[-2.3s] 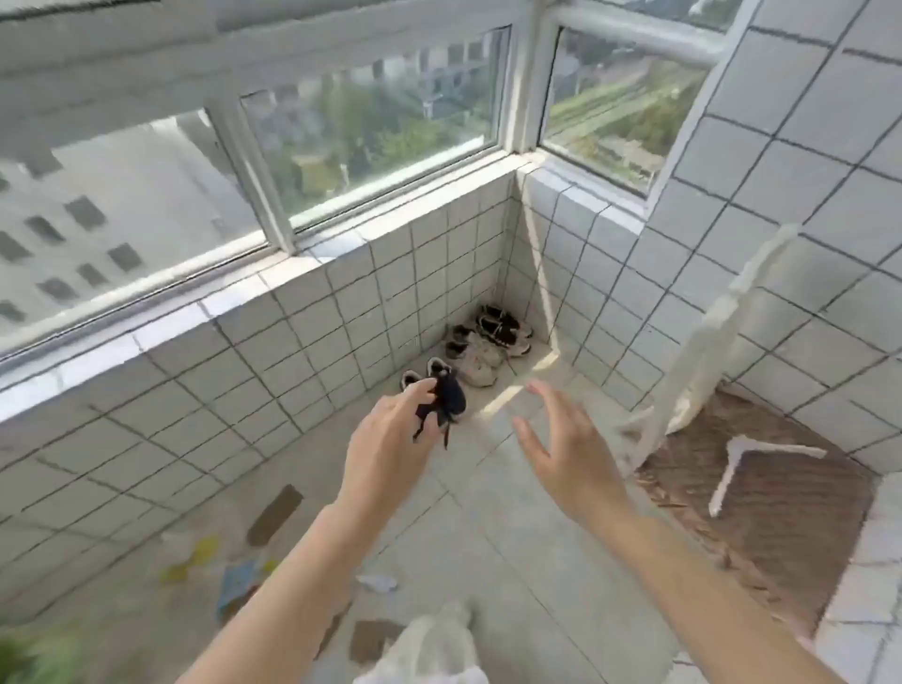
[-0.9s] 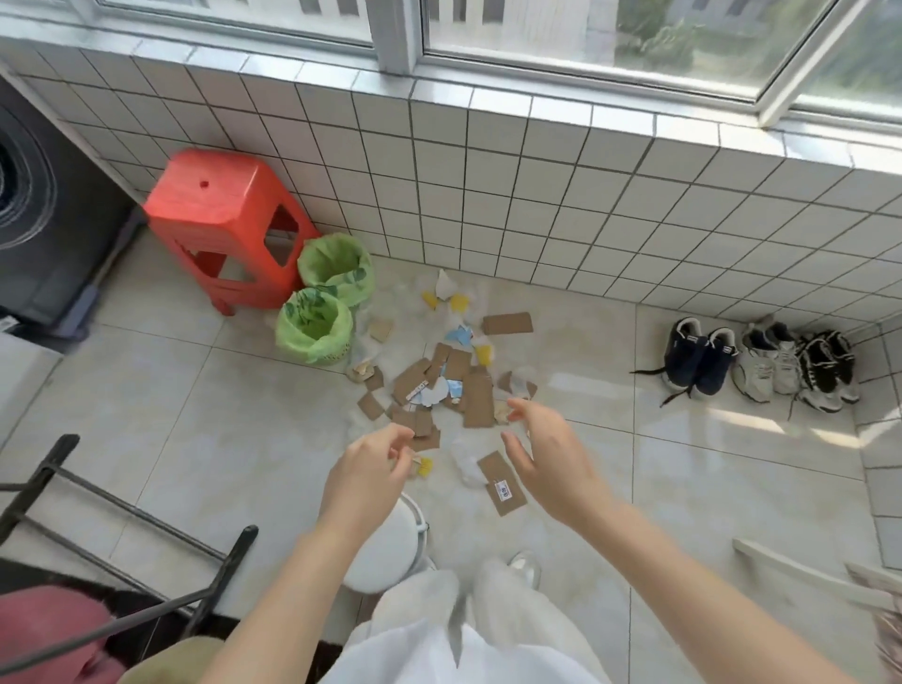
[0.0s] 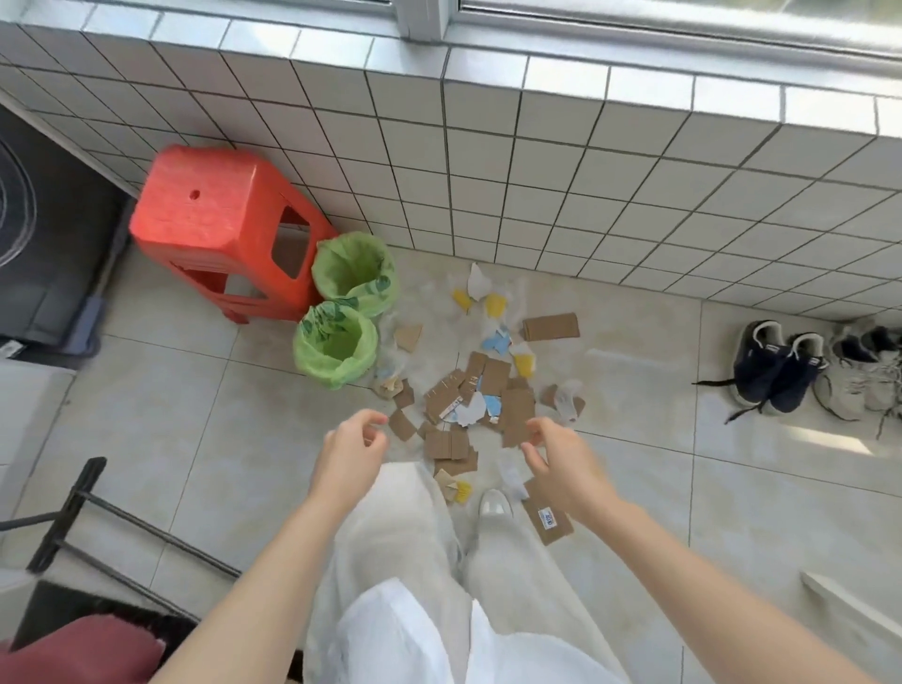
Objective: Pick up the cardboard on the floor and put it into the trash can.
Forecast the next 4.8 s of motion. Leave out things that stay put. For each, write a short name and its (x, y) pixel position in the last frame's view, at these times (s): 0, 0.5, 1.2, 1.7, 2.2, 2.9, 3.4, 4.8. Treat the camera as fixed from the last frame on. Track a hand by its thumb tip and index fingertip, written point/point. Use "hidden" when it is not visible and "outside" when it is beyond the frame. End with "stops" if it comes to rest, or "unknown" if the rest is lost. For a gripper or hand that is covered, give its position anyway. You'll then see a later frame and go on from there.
torn cardboard with white label: (443, 396) (443, 396) (443, 396) (450, 395) (442, 402) (419, 402) (415, 478) (427, 494)
creased cardboard with tape patch: (447, 443) (447, 443) (447, 443) (447, 443) (438, 447) (442, 433) (456, 474) (462, 474)
left hand: (378, 435)/(391, 424) (381, 375)/(394, 372) (425, 394)/(432, 391) (446, 402)/(442, 379) (439, 404)/(437, 381) (418, 406)/(424, 399) (406, 485)/(409, 481) (416, 495)/(420, 487)
right hand: (527, 439)/(527, 421) (469, 392)/(475, 383) (456, 400)/(461, 392) (447, 430)/(450, 419) (450, 465)/(453, 446) (447, 434)/(452, 431) (465, 472)/(465, 470) (463, 473)/(466, 455)

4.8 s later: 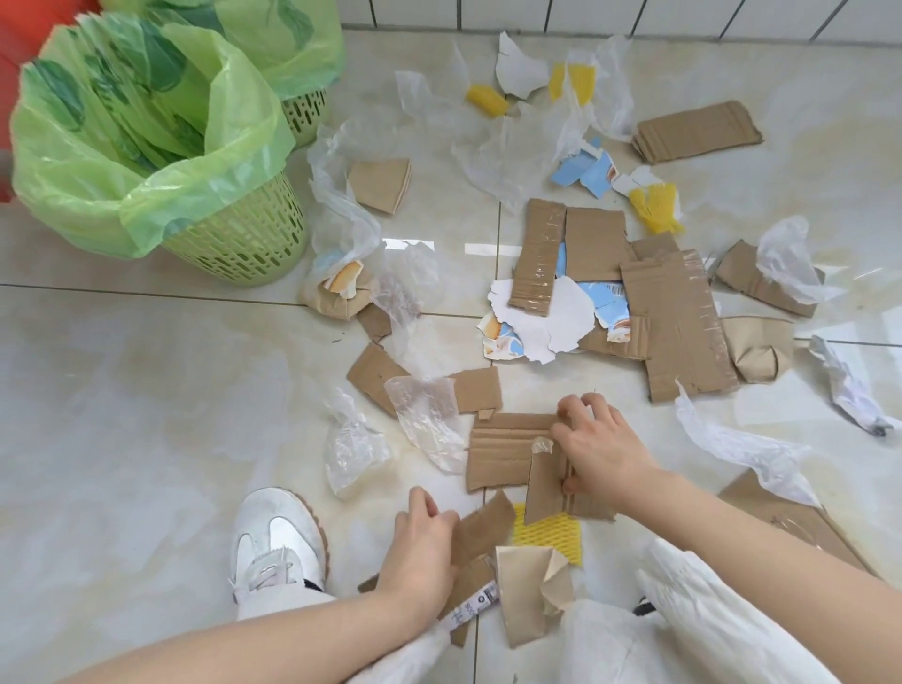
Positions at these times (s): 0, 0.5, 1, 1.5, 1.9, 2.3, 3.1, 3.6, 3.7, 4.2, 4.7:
torn cardboard with white label: (474, 553) (468, 550) (439, 485) (440, 455) (460, 465) (461, 461) (496, 507) (455, 449) (433, 409) (141, 124) (35, 27)
creased cardboard with tape patch: (561, 484) (556, 483) (553, 446) (546, 409) (537, 407) (524, 409) (559, 421) (540, 383) (514, 348) (202, 54) (57, 34)
ridged cardboard piece: (505, 450) (499, 438) (515, 402) (516, 360) (506, 362) (497, 362) (527, 376) (502, 335) (478, 306) outside outside
left hand: (444, 561)/(453, 537) (435, 547)/(444, 529) (417, 476)/(417, 458) (435, 456)/(424, 430) (428, 460)/(438, 436) (413, 457)/(433, 421) (449, 498)/(475, 470) (450, 455)/(437, 434) (441, 420)/(424, 403) (158, 97)/(123, 61) (49, 41)/(71, 52)
right hand: (564, 483)/(560, 434) (566, 482)/(574, 447) (581, 462)/(598, 445) (587, 420)/(607, 411) (570, 428)/(602, 412) (568, 430)/(598, 411) (597, 439)/(617, 430) (578, 413)/(601, 392) (565, 382)/(585, 363) (318, 82)/(324, 99) (105, 40)/(119, 37)

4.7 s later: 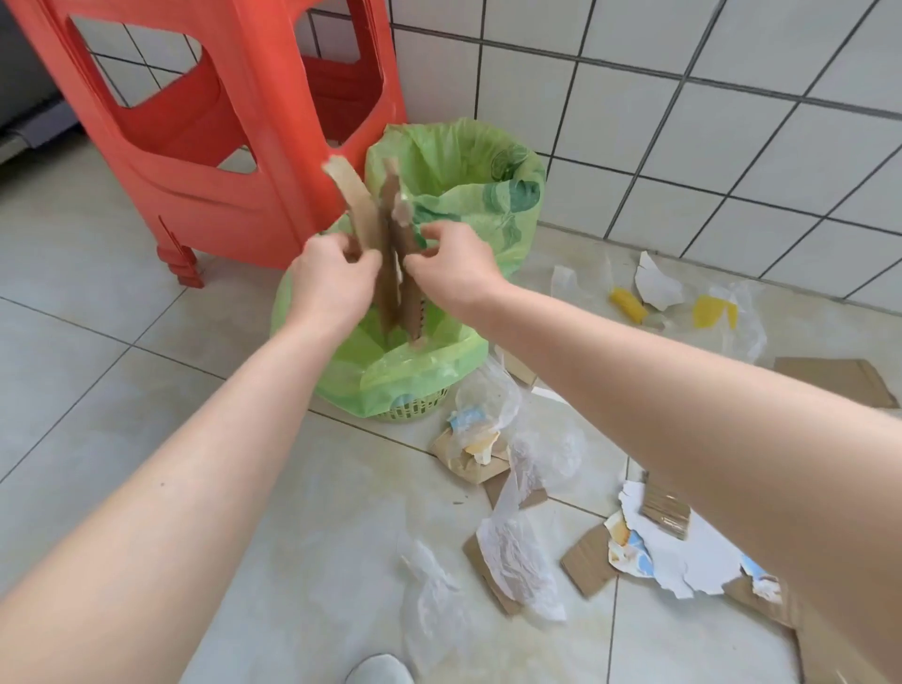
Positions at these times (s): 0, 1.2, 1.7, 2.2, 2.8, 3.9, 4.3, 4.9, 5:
small cardboard rectangle: (592, 558) (592, 558) (592, 558) (592, 558) (585, 576) (687, 526) (688, 531) (721, 517) (718, 506)
small dark cardboard piece: (513, 489) (513, 489) (513, 489) (513, 489) (513, 489) (523, 475) (528, 471) (540, 465) (521, 464)
left hand: (371, 248)/(373, 251) (553, 368)/(551, 360) (570, 402)/(573, 406) (553, 464)/(557, 468) (479, 480)/(476, 476) (520, 471)/(519, 455) (521, 479)/(530, 433) (547, 450)/(547, 445) (535, 449)/(535, 443)
right hand: (411, 255)/(411, 247) (773, 500)/(731, 478) (741, 570)/(724, 566) (629, 554)/(613, 531) (625, 596)/(608, 575) (692, 513)/(686, 505) (692, 519)/(688, 511) (707, 479)/(702, 494) (705, 467)/(703, 488)

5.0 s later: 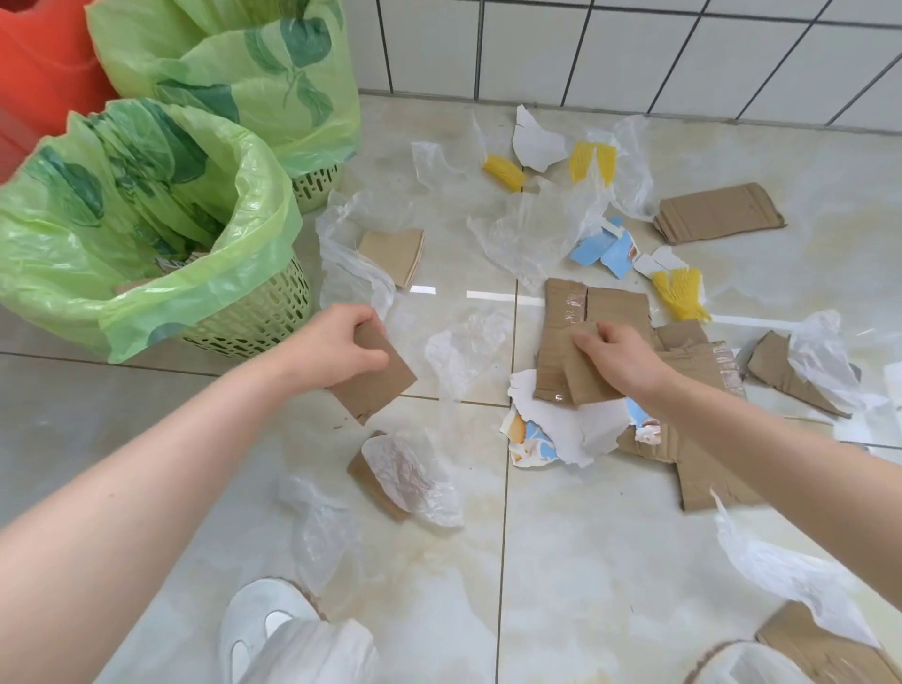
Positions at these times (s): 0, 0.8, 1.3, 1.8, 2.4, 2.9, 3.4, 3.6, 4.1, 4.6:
small dark cardboard piece: (371, 374) (433, 442) (479, 464) (418, 434) (372, 375) (433, 401) (396, 381) (404, 397) (380, 405) (364, 385)
small brown cardboard scrap: (376, 481) (376, 481) (486, 502) (425, 398) hidden hidden hidden hidden hidden hidden
long taped cardboard strip: (560, 338) (558, 337) (552, 347) (571, 348) (564, 407) (493, 461) (526, 446) (551, 443) (552, 447) (507, 430)
crumpled tan paper piece: (339, 365) (339, 365) (339, 365) (339, 365) (339, 365) (339, 365) (339, 365) (328, 373) (301, 395) (277, 390)
large torn white paperboard: (571, 422) (571, 422) (571, 422) (571, 422) (571, 422) (571, 422) (571, 422) (571, 422) (571, 422) (554, 452)
crumpled clear plastic wrapper: (414, 478) (475, 492) (450, 486) stops
left hand: (384, 354)/(384, 347) (447, 431)/(428, 428) (459, 473)/(470, 460) (430, 423)/(409, 414) (382, 365)/(372, 352) (439, 397)/(438, 391) (391, 370)/(373, 353) (401, 388)/(386, 389) (377, 395)/(363, 392) (365, 378)/(351, 376)
right hand: (576, 331)/(577, 352) (535, 353)/(570, 330) (538, 374)/(551, 339) (546, 354)/(564, 343) (584, 433)/(559, 387) (523, 462)/(530, 463) (553, 451)/(556, 449) (589, 439)/(579, 430) (585, 426)/(573, 413) (542, 434)/(537, 421)

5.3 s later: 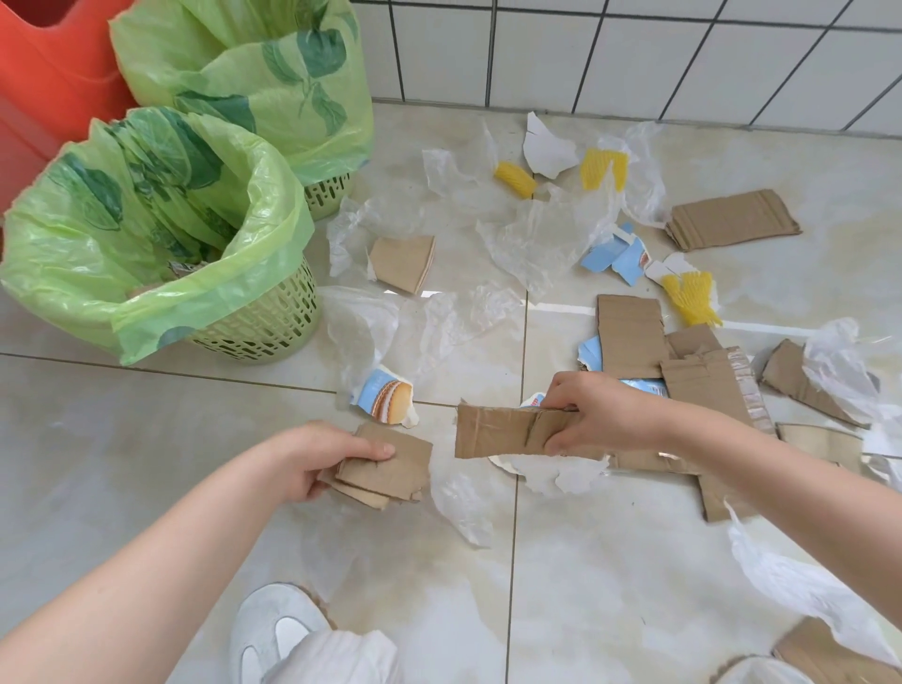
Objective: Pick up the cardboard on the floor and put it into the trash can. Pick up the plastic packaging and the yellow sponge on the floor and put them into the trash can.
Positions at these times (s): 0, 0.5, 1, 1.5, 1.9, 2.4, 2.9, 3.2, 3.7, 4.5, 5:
small cardboard rectangle: hidden (525, 370) (355, 200) (202, 103) hidden hidden hidden hidden hidden hidden hidden
small dark cardboard piece: (386, 463) (364, 405) (147, 230) outside (101, 197) (171, 254) stops
long taped cardboard strip: (514, 432) (466, 318) (274, 122) (171, 21) (107, 136) (194, 246) hidden hidden hidden hidden hidden
crumpled tan paper piece: (355, 489) (322, 449) (43, 135) outside (10, 134) (73, 188) (123, 231) (123, 231) hidden hidden hidden
large torn white paperboard: (557, 471) (475, 409) (267, 230) (86, 82) hidden hidden hidden hidden hidden hidden hidden
blue carton scrap with red lettering: (544, 452) (544, 452) (544, 452) (544, 452) (544, 452) (544, 452) (544, 452) (544, 452) (544, 452) (548, 434) (561, 449)
flat cardboard rectangle: (631, 336) (631, 336) (631, 336) (631, 336) (631, 336) (631, 336) (631, 336) (631, 336) (631, 336) (628, 325) (612, 356)
left hand: (396, 457)/(374, 463) (369, 396)/(366, 391) (159, 213)/(96, 170) outside (96, 187)/(78, 186) (132, 208)/(139, 203) (328, 276)/(341, 272) (464, 404)/(472, 400) (527, 422)/(512, 390) (526, 445)/(511, 409) (542, 455)/(525, 413)
right hand: (545, 447)/(556, 441) (485, 351)/(489, 356) (322, 170)/(286, 120) (184, 71)/(173, 52) (152, 183)/(154, 159) (184, 175)/(167, 152) (457, 300)/(431, 286) (564, 402)/(543, 388) (656, 424)/(655, 401) (598, 363)/(639, 320) (594, 387)/(623, 317)

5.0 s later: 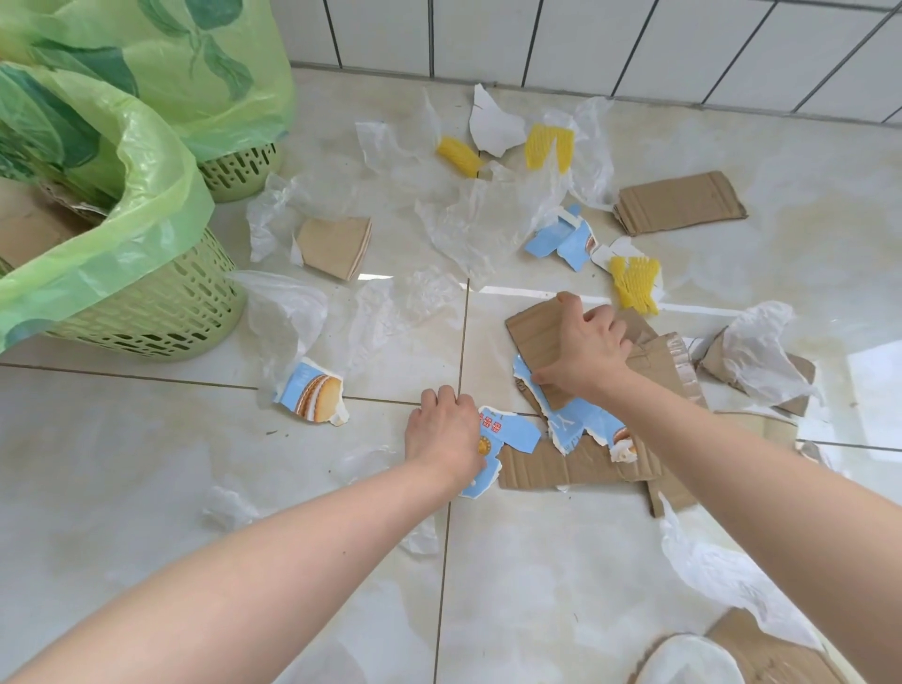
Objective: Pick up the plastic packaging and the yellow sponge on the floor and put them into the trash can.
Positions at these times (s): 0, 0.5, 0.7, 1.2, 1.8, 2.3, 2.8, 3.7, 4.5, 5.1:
blue carton scrap with red lettering: (496, 444) (506, 435) (502, 433) (488, 437) (328, 403) (331, 402) (359, 391) (477, 362) (525, 374) (451, 332)
blue carton scrap with cake picture: (311, 394) (311, 394) (311, 394) (311, 394) (324, 378) (349, 390) (378, 405) (507, 365) hidden hidden
flat cardboard rectangle: (550, 346) (538, 351) (540, 344) (579, 370) (570, 467) (554, 492) (548, 510) (617, 449) (588, 430) (568, 430)
corrugated cardboard strip: (578, 464) (578, 464) (578, 464) (578, 464) (578, 464) (603, 471) (574, 490) (613, 497) (593, 508) (613, 499)
long light blue carton scrap: (578, 419) (578, 419) (578, 419) (578, 419) (578, 419) (578, 419) (578, 419) (578, 419) (546, 344) (478, 313)
left hand: (479, 451)/(463, 407) (483, 458)/(474, 403) (481, 461)/(463, 405) (481, 453)/(477, 406) (302, 399)/(317, 381) (311, 394)/(315, 387) (366, 415)/(360, 398) (484, 377)/(486, 361) (542, 383)/(523, 369) (454, 336)/(450, 328)
right hand: (533, 378)/(564, 305) (542, 333)/(538, 318) (541, 322)/(539, 314) (582, 344)/(582, 337) (574, 455)/(576, 453) (563, 462)/(537, 445) (562, 470)/(536, 469) (603, 443)/(612, 426) (569, 389)/(580, 383) (545, 395)/(557, 363)

